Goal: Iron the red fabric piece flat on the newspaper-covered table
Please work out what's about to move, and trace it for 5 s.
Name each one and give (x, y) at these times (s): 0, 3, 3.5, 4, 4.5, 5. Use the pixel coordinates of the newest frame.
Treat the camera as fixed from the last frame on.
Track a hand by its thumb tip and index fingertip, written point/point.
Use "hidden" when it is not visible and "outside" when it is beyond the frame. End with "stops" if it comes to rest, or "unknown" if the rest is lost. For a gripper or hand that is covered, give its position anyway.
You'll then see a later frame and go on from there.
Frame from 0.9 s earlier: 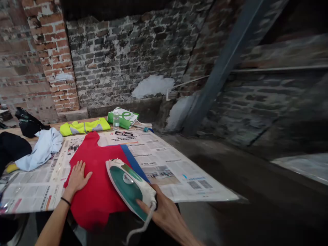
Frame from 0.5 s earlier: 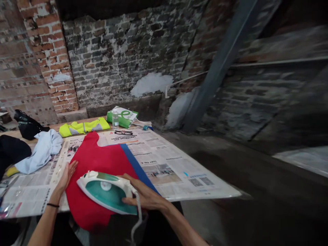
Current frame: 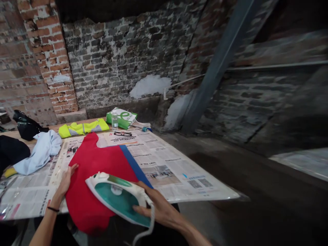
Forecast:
white and teal steam iron: (120, 197) (125, 159) (141, 175) (133, 163) (124, 160) (135, 180)
right hand: (134, 207)/(127, 188) (125, 168)/(131, 161) (140, 182)/(150, 177) (134, 172)/(141, 166) (126, 168)/(132, 161) (138, 191)/(144, 175)

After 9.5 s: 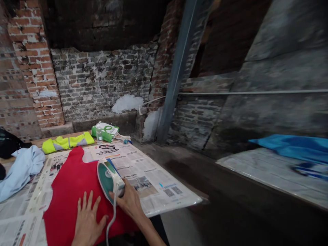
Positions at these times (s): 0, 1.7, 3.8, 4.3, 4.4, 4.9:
white and teal steam iron: hidden (111, 183) (103, 172) (112, 192) (113, 192) (104, 174)

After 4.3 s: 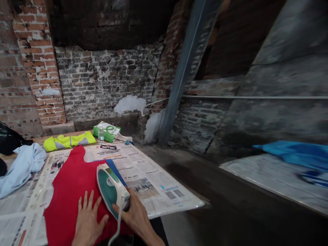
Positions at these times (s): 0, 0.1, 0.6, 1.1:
white and teal steam iron: (112, 190) (113, 191) (105, 172) (107, 179)
right hand: (116, 204)/(122, 188) (118, 205)/(123, 188) (106, 182)/(112, 175) (109, 189)/(115, 181)

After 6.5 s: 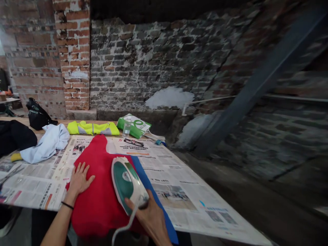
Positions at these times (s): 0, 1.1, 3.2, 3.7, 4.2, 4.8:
white and teal steam iron: (129, 184) (102, 182) hidden (121, 156) (118, 177) (119, 187)
left hand: (92, 175)/(88, 166) (81, 171)/(83, 164) (79, 168)/(78, 161) stops
right hand: (130, 197)/(139, 189) (103, 195)/(110, 183) unknown

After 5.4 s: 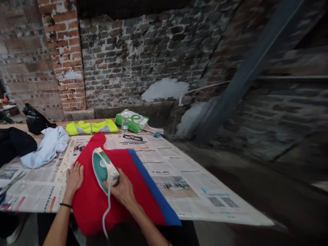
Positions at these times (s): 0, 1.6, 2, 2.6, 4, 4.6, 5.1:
white and teal steam iron: hidden (117, 149) (119, 165) (118, 149) (119, 168) (119, 169) (118, 162)
left hand: (81, 169)/(81, 165) (79, 160)/(80, 154) (82, 161)/(83, 154) (92, 159)/(89, 152) (94, 170)/(93, 160) unknown

